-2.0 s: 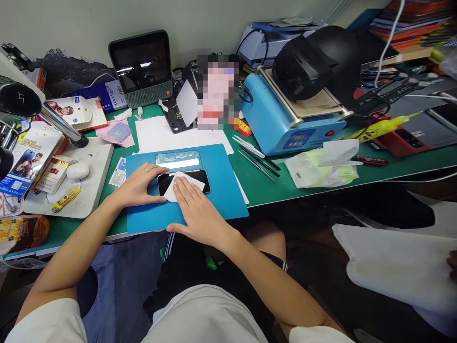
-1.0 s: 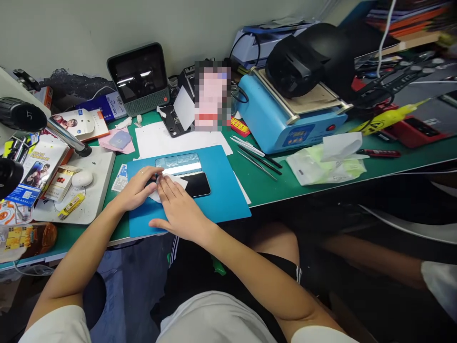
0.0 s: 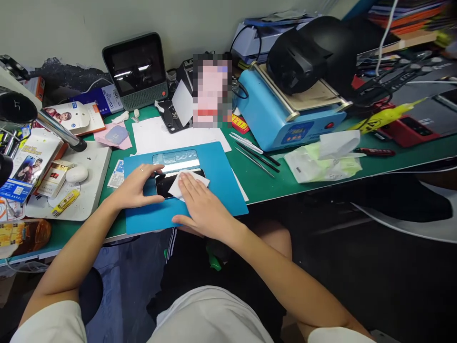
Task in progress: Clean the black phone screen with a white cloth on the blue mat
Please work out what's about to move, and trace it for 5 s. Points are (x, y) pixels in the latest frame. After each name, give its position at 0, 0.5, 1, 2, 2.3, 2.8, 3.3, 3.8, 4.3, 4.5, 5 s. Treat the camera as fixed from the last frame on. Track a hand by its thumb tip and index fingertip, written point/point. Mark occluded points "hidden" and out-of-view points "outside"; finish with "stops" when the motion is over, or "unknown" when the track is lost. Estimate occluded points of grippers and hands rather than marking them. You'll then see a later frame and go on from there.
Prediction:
white cleaning cloth: (187, 185) (196, 181) (164, 184) (201, 181) (185, 179) (159, 184) (163, 192) (202, 190) (178, 182) (167, 181) (177, 194)
left hand: (164, 199)/(164, 170) (165, 203)/(166, 171) (147, 186)/(161, 162) (147, 185)/(163, 165) (146, 184)/(163, 165) (143, 181)/(160, 163) (142, 179)/(159, 163) (165, 203)/(165, 173) (160, 197)/(162, 166) (151, 185)/(158, 163) (160, 190)/(162, 171)
right hand: (169, 216)/(176, 180) (177, 210)/(186, 171) (138, 219)/(152, 179) (183, 213)/(190, 173) (164, 211)/(176, 173) (139, 224)/(150, 182) (147, 232)/(153, 193) (187, 223)/(192, 183) (157, 212)/(168, 175) (142, 216)/(154, 176) (161, 236)/(166, 194)

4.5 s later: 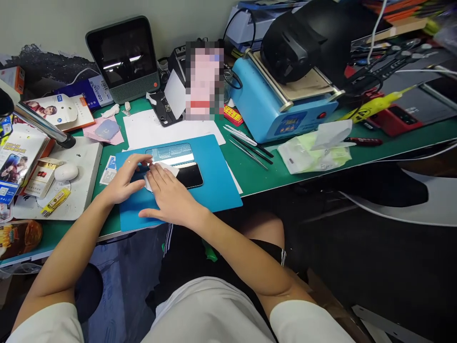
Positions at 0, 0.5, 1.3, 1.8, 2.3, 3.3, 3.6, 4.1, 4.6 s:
white cleaning cloth: (161, 175) (171, 188) (169, 177) (161, 186) (196, 184) (176, 187) (192, 175) (163, 176) (162, 184)
left hand: (143, 179)/(151, 156) (154, 185)/(155, 164) (147, 172)/(155, 167) (147, 175)/(154, 169) (159, 197)/(160, 172) (155, 201)/(159, 167) (157, 203)/(160, 168) (146, 197)/(156, 155) (136, 184)/(155, 160)
right hand: (136, 211)/(148, 170) (156, 231)/(161, 188) (151, 210)/(161, 171) (147, 227)/(148, 186) (185, 214)/(188, 176) (161, 227)/(163, 187) (181, 203)/(188, 168) (143, 211)/(155, 170) (141, 221)/(149, 180)

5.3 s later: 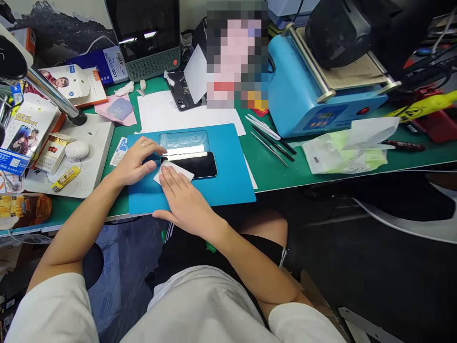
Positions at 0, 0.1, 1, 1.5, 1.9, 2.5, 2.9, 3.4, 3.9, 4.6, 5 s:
white cleaning cloth: (172, 174) (169, 170) (207, 169) (182, 159) (167, 167) (195, 171) (208, 168) (186, 162) (191, 165) (256, 143) (244, 132)
left hand: (156, 166)/(167, 157) (157, 166)/(167, 159) (166, 165)/(167, 152) (150, 153)/(158, 144) (150, 152)/(157, 143) (158, 158)/(161, 148) (170, 185)/(172, 155) (169, 177)/(170, 154) (154, 148)/(159, 142) (163, 131)/(165, 123) (167, 146)/(168, 130)
right hand: (149, 213)/(158, 174) (147, 210)/(156, 171) (192, 197)/(202, 160) (157, 192)/(170, 155) (145, 203)/(156, 163) (176, 212)/(182, 171) (189, 198)/(197, 160) (167, 188)/(175, 156) (175, 174)/(163, 174) (218, 140)/(207, 119) (202, 148)/(188, 125)

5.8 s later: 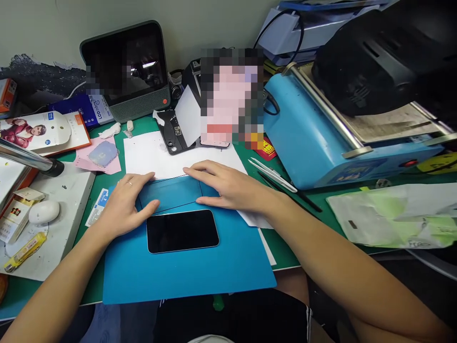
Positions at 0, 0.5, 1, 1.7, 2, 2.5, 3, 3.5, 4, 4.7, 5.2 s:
clear glass screen protector: (171, 193) (173, 195) (176, 192) (175, 199) (175, 194) (142, 231) (172, 280) (194, 224) (189, 232) stops
left hand: (158, 199)/(156, 178) (143, 187)/(146, 196) (141, 196)/(150, 194) (173, 228)/(167, 191) (168, 223)/(163, 183) (166, 282)/(173, 208) (184, 306)/(206, 256) (140, 224)/(150, 194) (162, 269)/(159, 214) (160, 256)/(159, 219) (160, 254)/(159, 218)
right hand: (197, 198)/(179, 172) (199, 200)/(185, 179) (205, 185)/(198, 190) (213, 198)/(196, 201) (210, 183)/(201, 168) (201, 188)/(176, 217) (220, 246)/(174, 290) (208, 241)/(196, 205) (198, 244)/(187, 217) (198, 249)/(184, 219) (199, 249)/(189, 219)

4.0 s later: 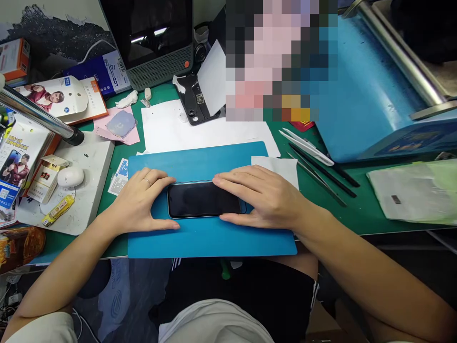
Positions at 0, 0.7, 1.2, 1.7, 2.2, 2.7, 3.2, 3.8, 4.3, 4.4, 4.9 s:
left hand: (181, 231)/(177, 182) (178, 220)/(178, 186) stops

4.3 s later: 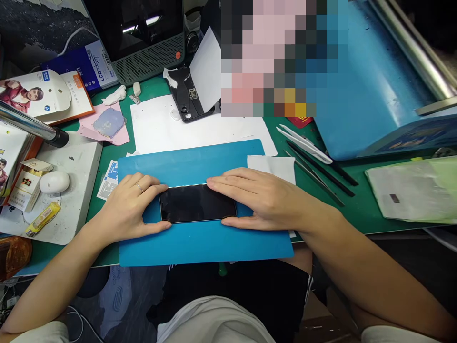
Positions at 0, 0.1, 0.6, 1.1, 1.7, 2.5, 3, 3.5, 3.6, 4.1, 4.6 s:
right hand: (221, 215)/(204, 183) (220, 215)/(204, 183) (220, 215)/(204, 183) (222, 228)/(207, 179) (221, 227)/(209, 184) (215, 235)/(200, 194) (184, 256)/(164, 208) (189, 252)/(167, 208) (191, 250)/(170, 207) (221, 234)/(188, 211) (257, 217)/(222, 208)

